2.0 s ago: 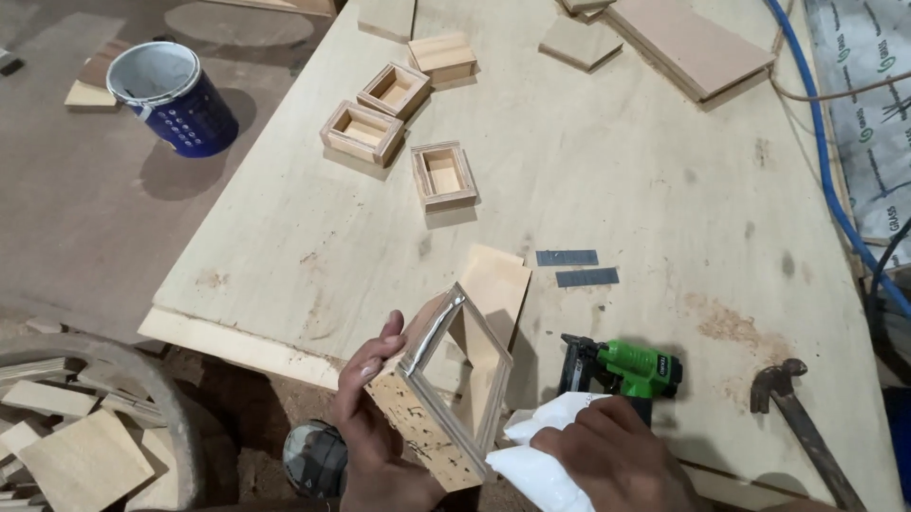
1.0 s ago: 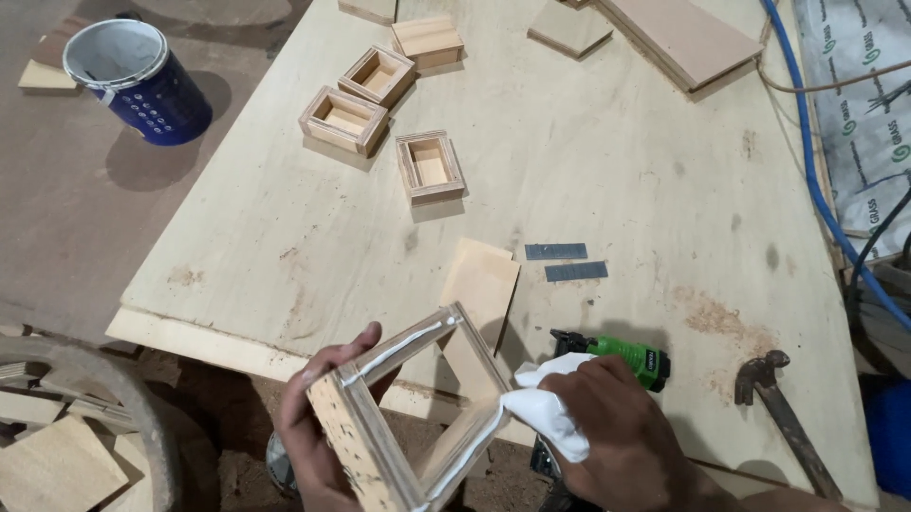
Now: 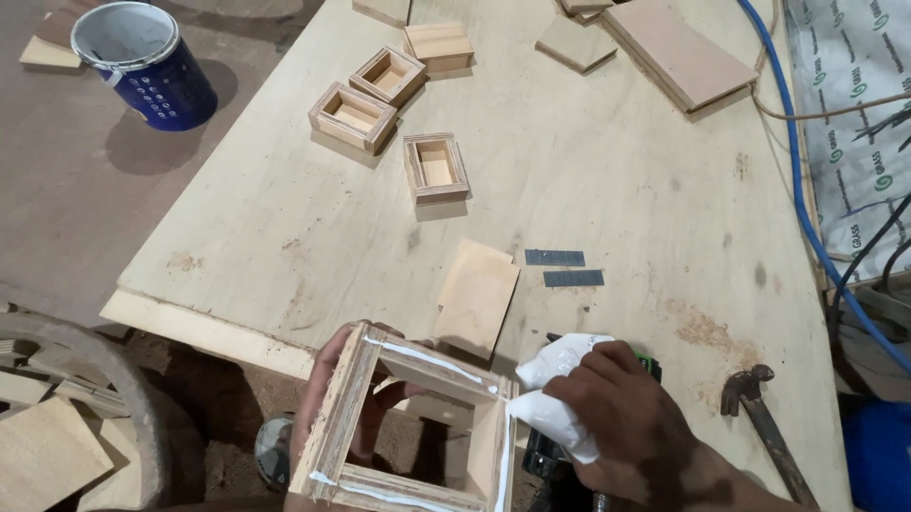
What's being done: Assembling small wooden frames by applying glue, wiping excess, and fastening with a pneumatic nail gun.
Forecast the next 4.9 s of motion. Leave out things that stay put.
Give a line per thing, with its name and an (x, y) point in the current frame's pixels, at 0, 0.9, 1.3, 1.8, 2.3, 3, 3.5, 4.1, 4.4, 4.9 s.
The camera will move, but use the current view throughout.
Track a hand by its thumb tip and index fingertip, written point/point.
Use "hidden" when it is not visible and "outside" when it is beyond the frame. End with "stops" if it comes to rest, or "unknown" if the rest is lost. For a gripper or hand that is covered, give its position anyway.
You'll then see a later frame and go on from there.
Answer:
open plywood frame: (416, 427) (436, 457) (419, 453) (353, 386) (367, 287) (367, 287) (367, 287) (373, 294) (376, 299) hidden
white plastic glue bag: (561, 390) (563, 364) (564, 388) (614, 362) (703, 338) stops
stack of thin plywood panels: (475, 297) (475, 297) (475, 297) (475, 297) (475, 297) (520, 297) (475, 255) (462, 236) stops
single thin plywood panel: hidden hidden hidden hidden hidden (466, 275) (331, 296) (372, 282) (374, 287) (433, 348)
left hand: (373, 425)/(360, 329) (441, 386)/(450, 455) (423, 379)/(485, 424) (319, 327)/(383, 339) (370, 239)/(390, 276) (524, 377)/(470, 263) (372, 349)/(294, 279) (400, 331)/(348, 261) (397, 334)/(351, 263) (419, 392)/(430, 308)
right hand: (542, 414)/(547, 395) (544, 412)/(532, 372) (553, 432)/(532, 402) (591, 361)/(593, 340) (609, 319)/(658, 293) (562, 278)/(490, 278) (464, 295)/(487, 257) (420, 268)/(418, 282) (417, 280)/(411, 282) (458, 393)/(470, 367)

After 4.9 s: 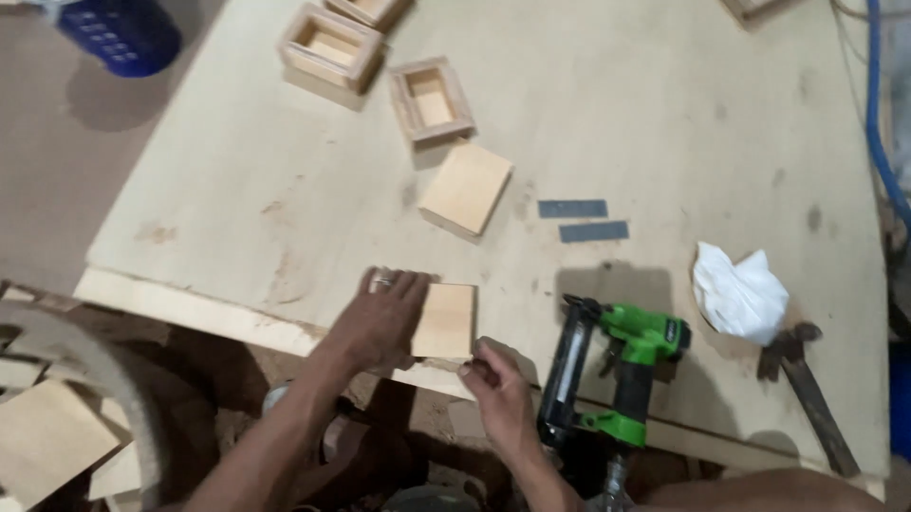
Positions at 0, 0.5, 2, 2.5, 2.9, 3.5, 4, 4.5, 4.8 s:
green pneumatic nail gun: (621, 367) (621, 367) (528, 306) (528, 303) (532, 352) (526, 359) (523, 331) (620, 312) (632, 323)
left hand: (422, 366)/(431, 274) (434, 365)/(455, 286) (435, 361)/(457, 289) (434, 363)/(456, 290) (433, 361)/(459, 286) (431, 362)/(458, 286) (431, 362)/(457, 287) (391, 290)/(380, 236) (425, 348)/(478, 312)
right hand: (464, 369)/(478, 338) (630, 391)/(634, 362) (507, 336)/(534, 341) (512, 339)/(532, 338) (523, 386)/(529, 374) (518, 394)/(524, 371) (515, 367)/(528, 367) (605, 339)/(626, 371) (620, 353)/(627, 367)

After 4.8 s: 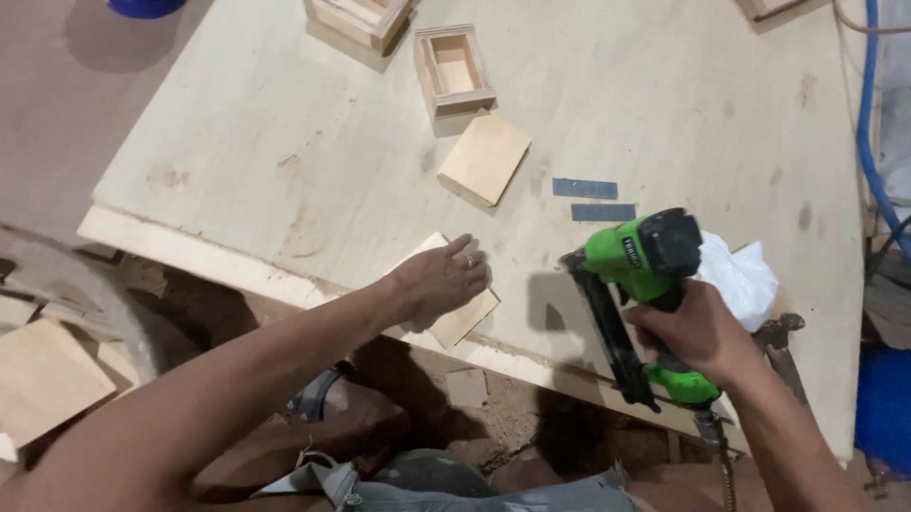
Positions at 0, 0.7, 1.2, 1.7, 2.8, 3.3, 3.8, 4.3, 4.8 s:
single thin plywood panel: (446, 292) (449, 278) (443, 278) (438, 281) (434, 282) (435, 280) (424, 275) (464, 271) (464, 271)
green pneumatic nail gun: (643, 287) (556, 286) (551, 281) (547, 296) (537, 316) (532, 323) (583, 280) (582, 251) (567, 255)
left hand: (435, 310)/(489, 277) (430, 316)/(466, 260) (427, 324)/(463, 265) (426, 326)/(464, 265) (429, 323)/(469, 263) (432, 324)/(470, 264) (459, 242)/(403, 219) (535, 274)/(530, 162) (560, 277)/(553, 224)
right hand: (630, 315)/(636, 328) (555, 325)/(556, 319) (538, 313)/(554, 322) (540, 326)/(551, 330) (530, 345)/(538, 342) (521, 347)/(537, 355) (565, 322)/(590, 337) (571, 277)/(599, 284) (550, 290)/(570, 285)

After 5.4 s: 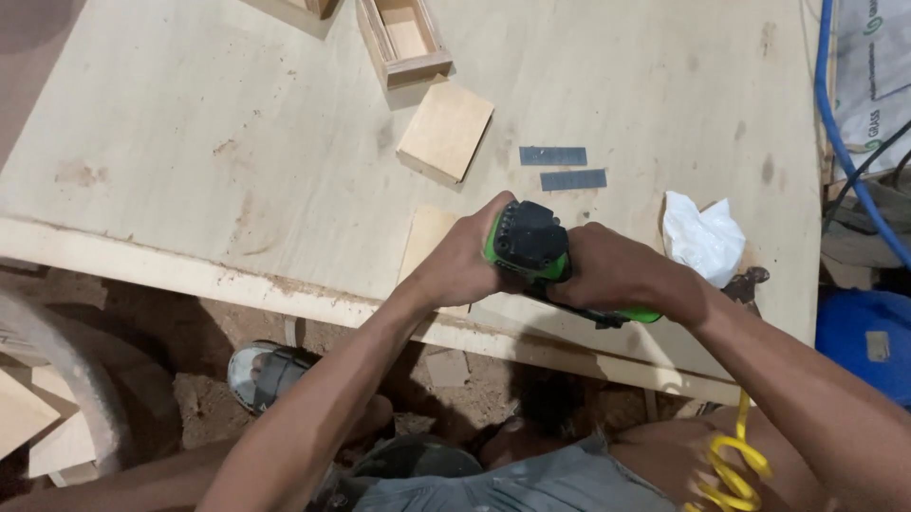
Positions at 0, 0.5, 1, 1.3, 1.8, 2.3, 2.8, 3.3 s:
single thin plywood panel: (434, 256) (434, 256) (443, 271) (484, 234) (468, 247) stops
green pneumatic nail gun: (544, 256) (530, 279) (670, 227) (638, 253) (599, 241) (582, 248) (571, 265) (554, 270)
left hand: (532, 287)/(525, 234) (519, 316)/(517, 255) (423, 287)/(482, 251) (496, 259)/(451, 174) (582, 248)/(604, 179) (556, 250)/(583, 194) (544, 269)/(581, 201) (530, 280)/(566, 211)
right hand: (536, 293)/(557, 287) (514, 319)/(526, 306) (631, 250)/(685, 300) (605, 278)/(655, 317) (563, 268)/(605, 293) (546, 269)/(580, 298) (533, 284)/(561, 313) (517, 298)/(552, 337)

